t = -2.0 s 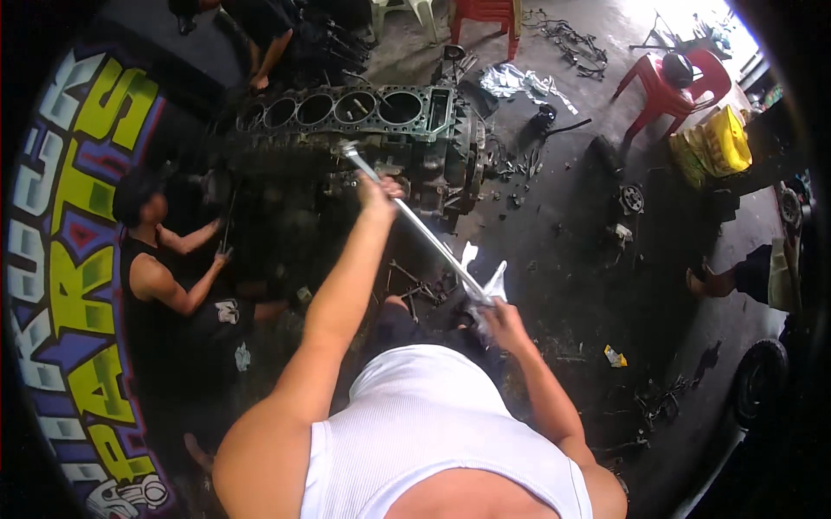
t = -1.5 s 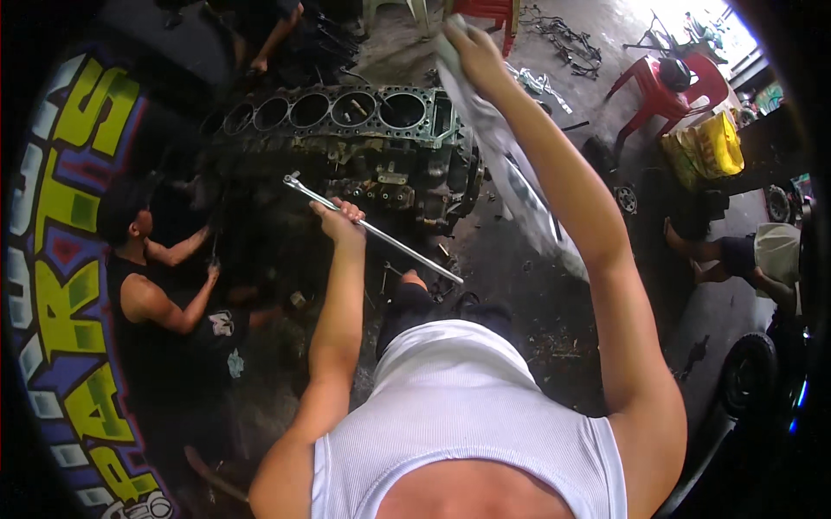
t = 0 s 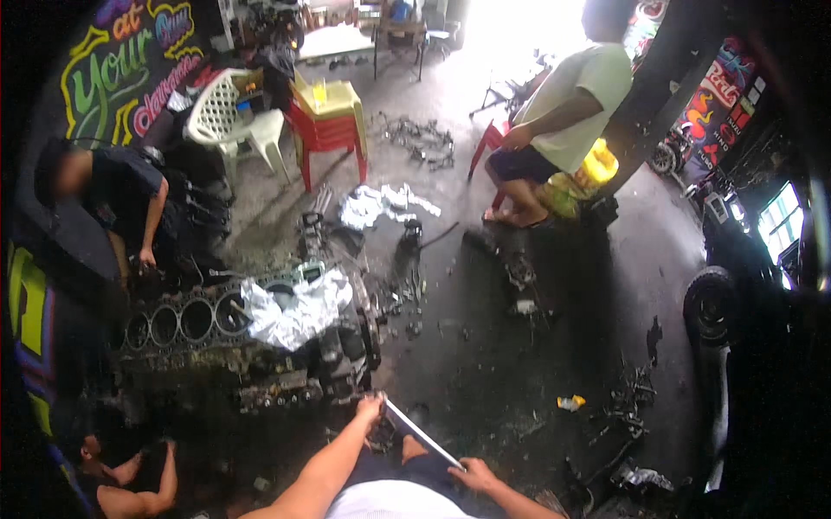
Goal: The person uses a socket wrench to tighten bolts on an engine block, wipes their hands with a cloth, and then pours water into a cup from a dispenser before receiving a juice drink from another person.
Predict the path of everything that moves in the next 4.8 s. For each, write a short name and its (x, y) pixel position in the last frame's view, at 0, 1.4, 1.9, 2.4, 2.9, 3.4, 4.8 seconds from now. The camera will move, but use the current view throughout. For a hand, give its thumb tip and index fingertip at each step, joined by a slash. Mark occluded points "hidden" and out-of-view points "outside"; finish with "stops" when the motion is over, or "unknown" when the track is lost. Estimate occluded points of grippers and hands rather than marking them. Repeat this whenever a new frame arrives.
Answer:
long chrome socket wrench: (423, 435) (377, 456) (376, 455) (371, 450) (373, 430) (383, 452) (371, 450)
left hand: (379, 393)/(381, 397) (348, 407)/(352, 396) (354, 402)/(353, 391) (352, 402)/(353, 394) (357, 399)/(355, 392) (356, 405)/(353, 397) (339, 402)/(340, 392)
right hand: (448, 467)/(455, 469) (383, 485)/(380, 481) (378, 480)/(374, 478) (369, 474)/(367, 476) (374, 450)/(375, 454) (391, 484)/(392, 480) (390, 497)/(393, 490)

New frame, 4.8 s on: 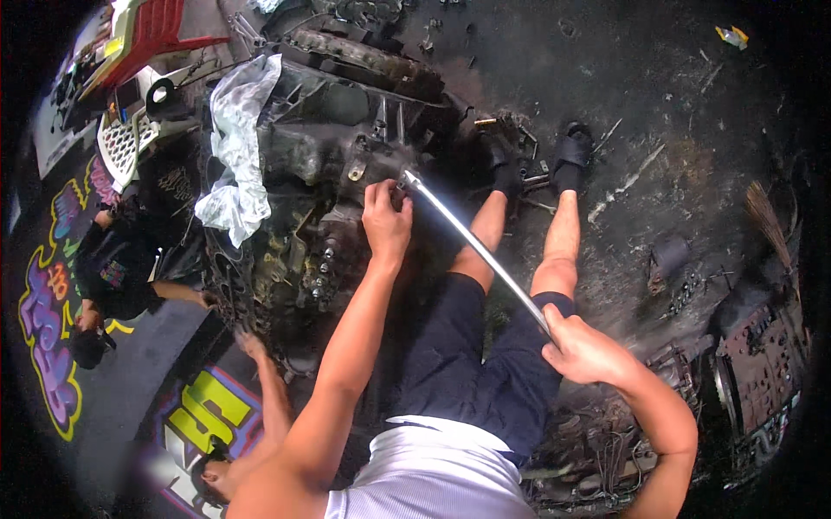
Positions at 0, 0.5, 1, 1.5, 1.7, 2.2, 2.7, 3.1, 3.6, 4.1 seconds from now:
long chrome socket wrench: (487, 256) (499, 229) (503, 203) (493, 212) (502, 203) (494, 264) (440, 306) (407, 324) (394, 327) (334, 336)
left hand: (403, 195)/(392, 181) (402, 195)/(392, 181) (403, 198)/(390, 184) (403, 201)/(388, 185) (409, 190)/(395, 178) (409, 202)/(402, 185) (396, 186)/(393, 173) (409, 185)/(403, 173) (400, 182)/(410, 163) (402, 184)/(418, 169)
right hand: (549, 345)/(553, 321) (583, 297)/(583, 282) (595, 236)/(592, 227) (585, 250)/(580, 239) (580, 237)/(574, 228) (577, 351)/(562, 319) (469, 380)/(473, 353) (407, 377)/(425, 367) (403, 368)/(409, 372) (333, 354)/(340, 362)

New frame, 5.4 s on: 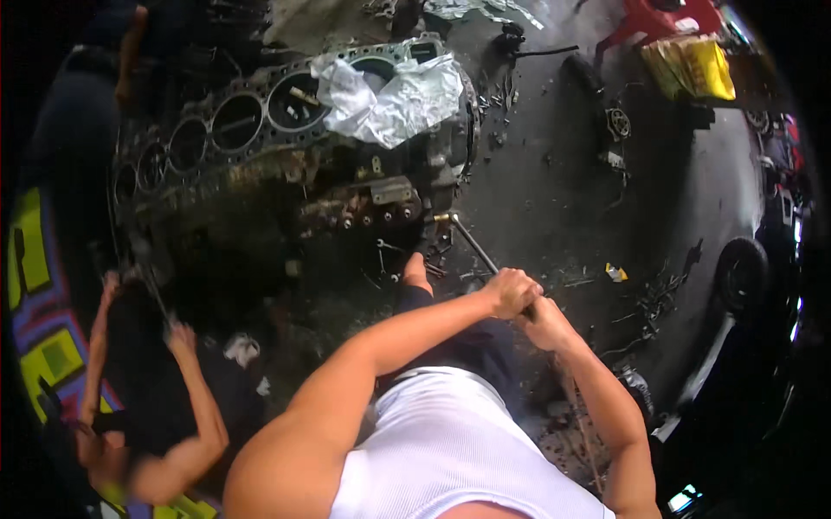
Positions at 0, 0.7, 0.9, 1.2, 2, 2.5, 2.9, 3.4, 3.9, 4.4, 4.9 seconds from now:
long chrome socket wrench: (490, 263) (490, 258) (475, 253) (462, 270) (518, 229) (511, 210) (515, 221) (507, 205) (514, 203) (503, 209) (568, 194)
small brass-coloured socket: (440, 218) (472, 242) (453, 237) (436, 211) (448, 221) (438, 220) (439, 220) (435, 216) (437, 219) (431, 223) (426, 226)
left hand: (541, 287)/(530, 294) (527, 289)/(522, 282) (518, 302)/(506, 293) (488, 290)/(486, 284) (451, 215)/(457, 217) (449, 211)/(448, 216) (448, 218)/(452, 215) (445, 210)/(452, 219) (445, 211)/(454, 221) (447, 202)/(442, 210) (421, 216)/(434, 221)
right hand: (523, 317)/(523, 313) (513, 316)/(514, 307) (495, 316)/(496, 309) (482, 332)/(486, 321) (561, 235)/(559, 232) (559, 203)/(556, 200) (555, 218)/(554, 218) (556, 199)/(556, 193) (553, 201)/(549, 203) (554, 197)/(550, 191) (591, 193)/(597, 192)

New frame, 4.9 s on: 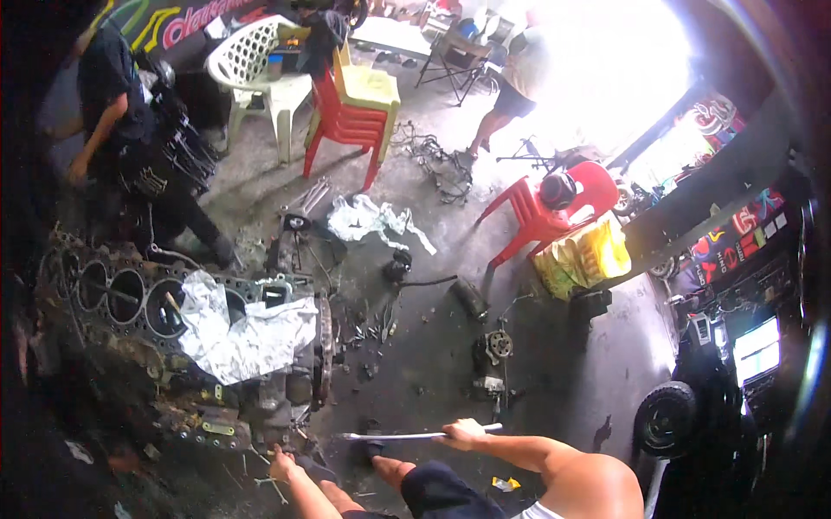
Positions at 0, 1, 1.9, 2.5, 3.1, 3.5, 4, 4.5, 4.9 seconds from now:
long chrome socket wrench: (422, 435) (401, 401) (419, 368) (413, 378) stops
white cloth rag: (247, 335) (247, 335) (247, 335) (247, 335) (247, 335) (247, 335) (269, 294) (502, 152) (528, 137)
left hand: (270, 441)/(283, 448) (260, 446)/(263, 450) (277, 446)/(279, 452) (276, 439)/(284, 450) (264, 448)/(267, 454) (249, 354)/(216, 336) (309, 269)/(300, 268) (533, 159)/(522, 142) (514, 130)/(514, 131)
right hand: (435, 438)/(447, 434) (412, 415)/(420, 413) (450, 387)/(454, 384) (435, 395)/(434, 394) (470, 343)/(471, 342) (492, 279)/(491, 280) (427, 269)/(418, 270) (490, 161)/(498, 148) (531, 124)/(521, 126)

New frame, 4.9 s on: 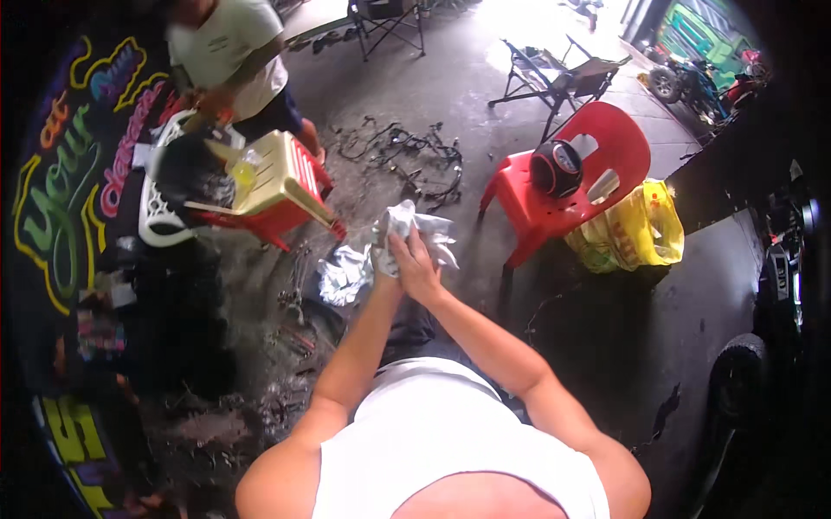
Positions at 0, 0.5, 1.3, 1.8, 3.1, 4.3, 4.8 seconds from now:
white cloth rag: (410, 239) (429, 114) (415, 58) (400, 225) (695, 311) (719, 496) hidden
left hand: (391, 225)/(401, 213) (416, 110)/(429, 106) (419, 60)/(414, 59) (403, 216)/(405, 223) (701, 305)/(698, 313) (745, 471)/(738, 482) unknown
right hand: (396, 229)/(393, 220) (460, 100)/(447, 104) (410, 54)/(401, 63) (375, 238)/(389, 252) (663, 424)/(660, 419) (722, 493)/(722, 494) unknown

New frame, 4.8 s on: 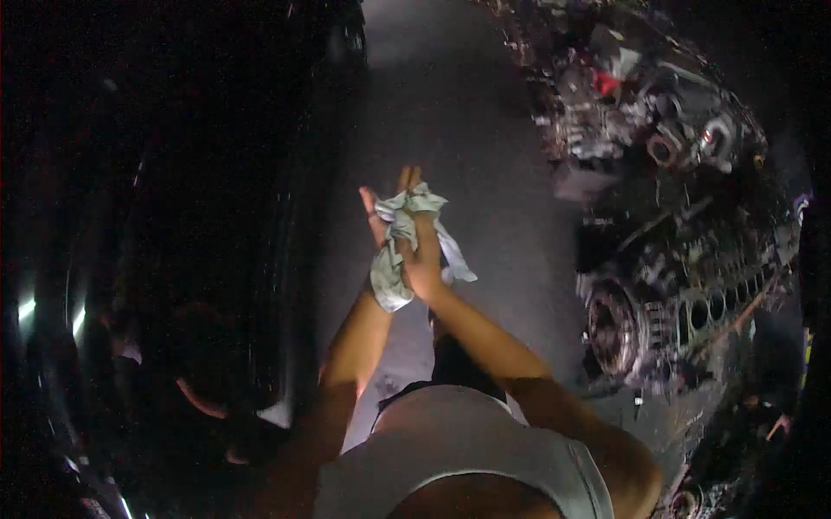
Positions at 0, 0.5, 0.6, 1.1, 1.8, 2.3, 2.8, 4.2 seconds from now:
white cloth rag: (406, 240) (375, 34) (376, 19) outside outside outside outside outside
left hand: (361, 188)/(412, 166) (336, 30)/(364, 23) (351, 13)/(377, 10) outside outside outside outside outside
right hand: (398, 242)/(404, 212) (369, 21)/(374, 12) (374, 12)/(378, 2) outside outside outside outside outside

